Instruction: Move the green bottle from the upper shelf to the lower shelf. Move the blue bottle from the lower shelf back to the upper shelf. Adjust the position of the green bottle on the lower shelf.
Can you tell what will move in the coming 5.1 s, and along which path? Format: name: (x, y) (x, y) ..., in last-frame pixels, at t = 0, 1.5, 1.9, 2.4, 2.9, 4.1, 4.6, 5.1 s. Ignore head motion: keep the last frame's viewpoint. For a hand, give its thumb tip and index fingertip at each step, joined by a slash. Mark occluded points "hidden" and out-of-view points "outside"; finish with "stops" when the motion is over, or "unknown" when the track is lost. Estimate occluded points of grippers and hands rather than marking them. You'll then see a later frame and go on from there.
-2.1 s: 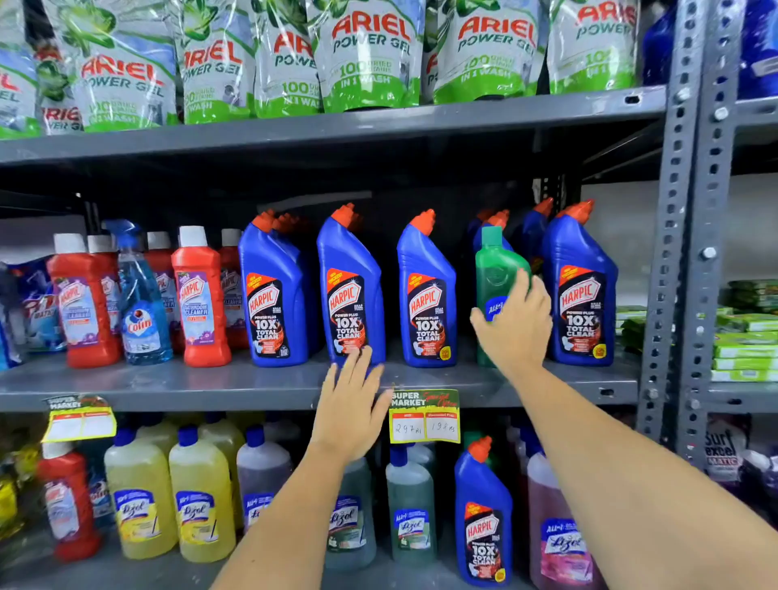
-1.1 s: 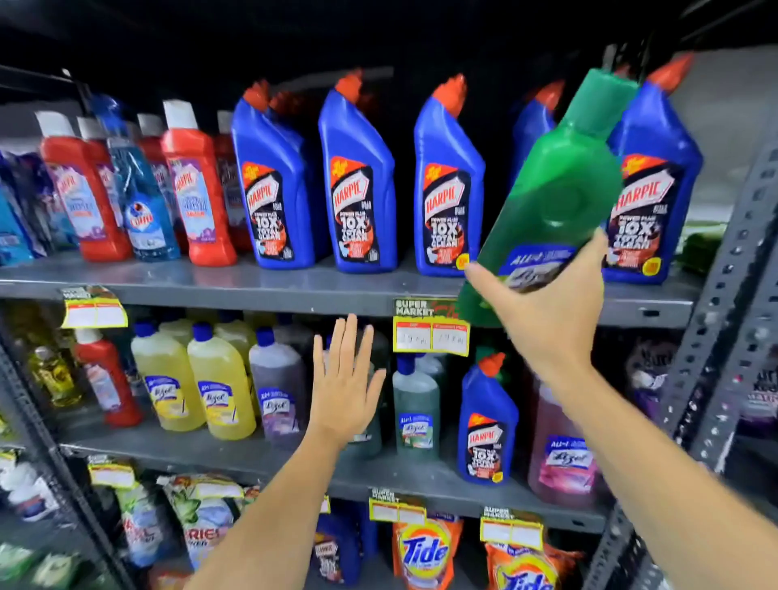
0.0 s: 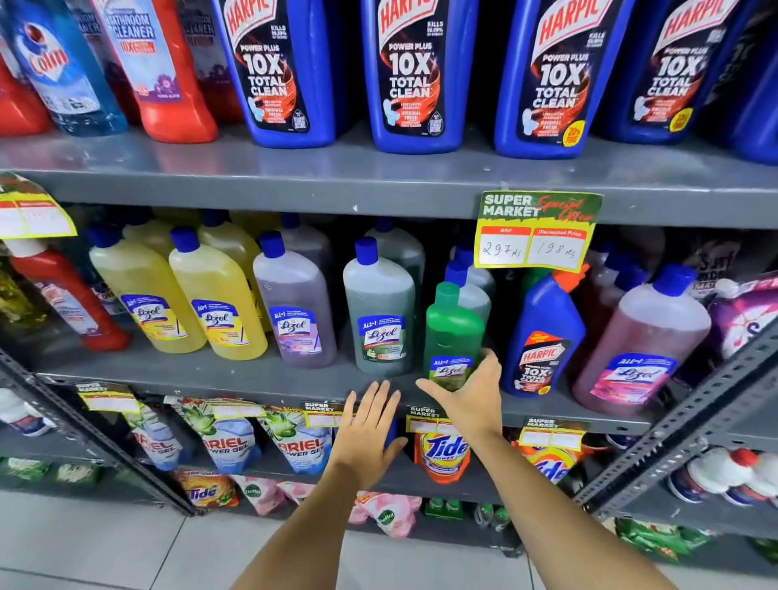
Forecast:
green Lizol bottle: (452, 339) (462, 356) (462, 356) (462, 356) (462, 356) (462, 356) (453, 339) (498, 341)
blue Harpic bottle with orange cap: (543, 337) outside outside outside outside (719, 16) stops
left hand: (401, 440)/(390, 402) (449, 179)/(443, 117) (448, 183)/(430, 170) (448, 184)/(430, 172) (447, 182)/(432, 167) (414, 331)/(402, 286) (409, 434)/(392, 410) (403, 444)/(394, 406)
right hand: (419, 380)/(475, 350) (709, 35)/outside (635, 18)/outside (606, 110)/(772, 50) (621, 132)/outside (573, 300)/(596, 274) (411, 378)/(481, 344) (458, 376)/(518, 356)

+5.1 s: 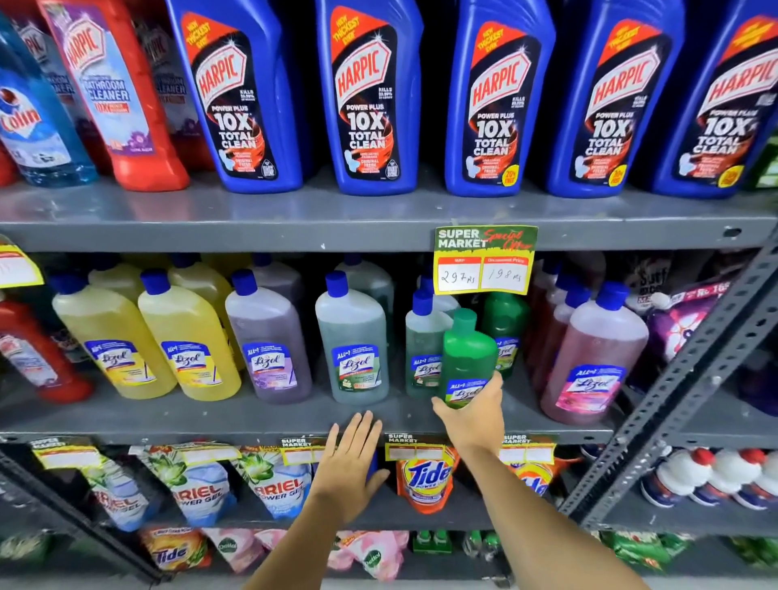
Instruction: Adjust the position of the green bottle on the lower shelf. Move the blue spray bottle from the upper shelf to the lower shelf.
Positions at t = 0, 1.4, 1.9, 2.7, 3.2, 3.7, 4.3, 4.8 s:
green Lizol bottle: (467, 362) (509, 364) (509, 364) hidden hidden hidden hidden hidden
blue Colin spray bottle: (24, 103) (24, 103) (24, 103) (24, 103) outside outside (15, 380) (77, 368)
left hand: (383, 474)/(373, 436) (381, 451)/(364, 419) (135, 374)/(116, 322) outside outside outside (12, 459)/(52, 409) (38, 465)/(55, 420)
right hand: (432, 400)/(486, 376) (495, 394)/(537, 381) (204, 271)/(235, 200) outside outside/(17, 47) outside (29, 410)/(45, 365) (88, 400)/(122, 365)

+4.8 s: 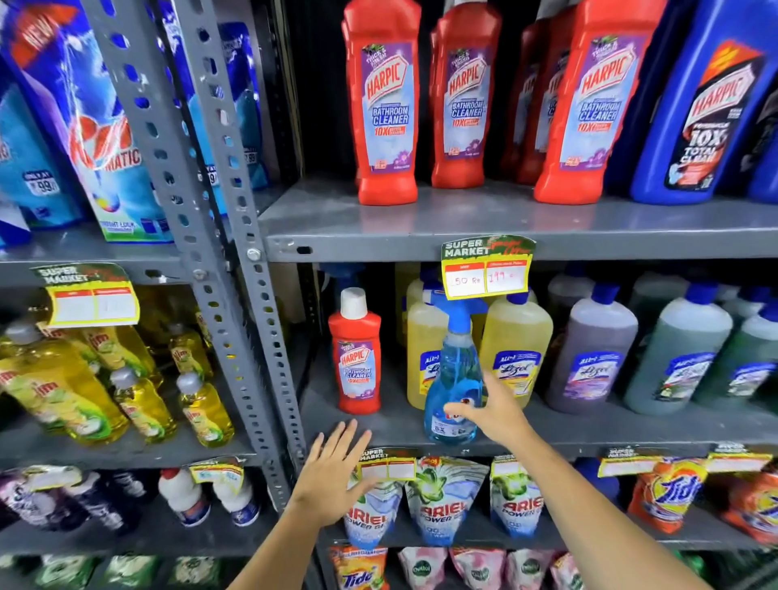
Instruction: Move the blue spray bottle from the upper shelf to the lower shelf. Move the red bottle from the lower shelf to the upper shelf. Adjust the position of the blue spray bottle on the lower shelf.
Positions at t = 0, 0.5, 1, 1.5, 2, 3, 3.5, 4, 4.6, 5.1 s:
red Harpic bottle with white cap: (356, 355) (356, 355) (356, 354) (364, 359) (581, 56) (486, 94) stops
left hand: (374, 477)/(361, 432) (372, 477)/(360, 443) (374, 473)/(361, 442) (372, 483)/(358, 447) (409, 260)/(395, 209) (414, 257)/(394, 225) (417, 253)/(397, 225) (419, 257)/(397, 227) (375, 410)/(369, 383) (355, 446)/(350, 426)
right hand: (446, 410)/(462, 375) (445, 409)/(477, 379) (347, 380)/(393, 334) (361, 385)/(375, 357) (535, 118)/(573, 82) (456, 189)/(490, 142) (464, 189)/(478, 145) (464, 190)/(476, 150) (530, 296)/(534, 288) (455, 406)/(462, 373)

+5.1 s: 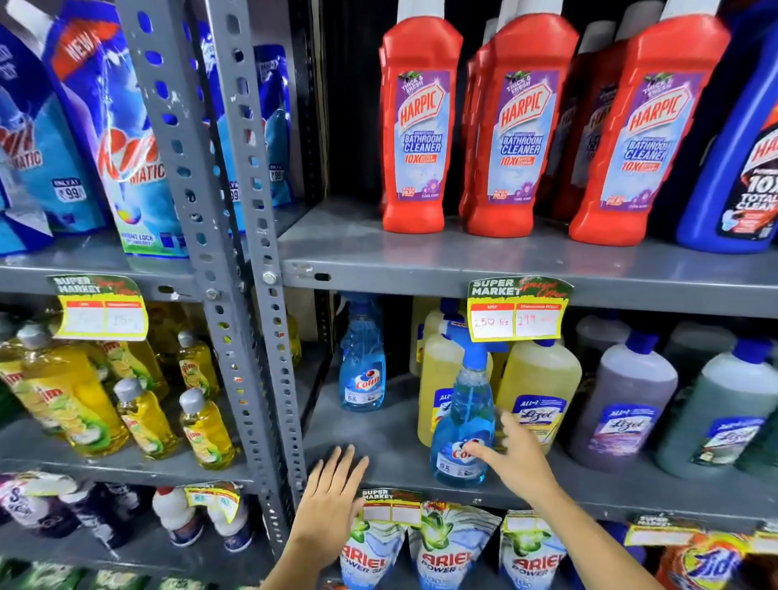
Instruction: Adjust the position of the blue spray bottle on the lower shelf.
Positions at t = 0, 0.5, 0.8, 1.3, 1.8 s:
blue Colin spray bottle: (464, 416) (405, 400) (385, 387) (359, 383) (362, 383)
left hand: (358, 484)/(354, 460) (361, 498)/(358, 471) (362, 503)/(359, 476) (358, 503)/(360, 474) (360, 511)/(360, 474)
right hand: (468, 451)/(479, 415) (403, 432)/(427, 401) (383, 415)/(406, 399) (367, 412)/(380, 383) (366, 412)/(382, 381)

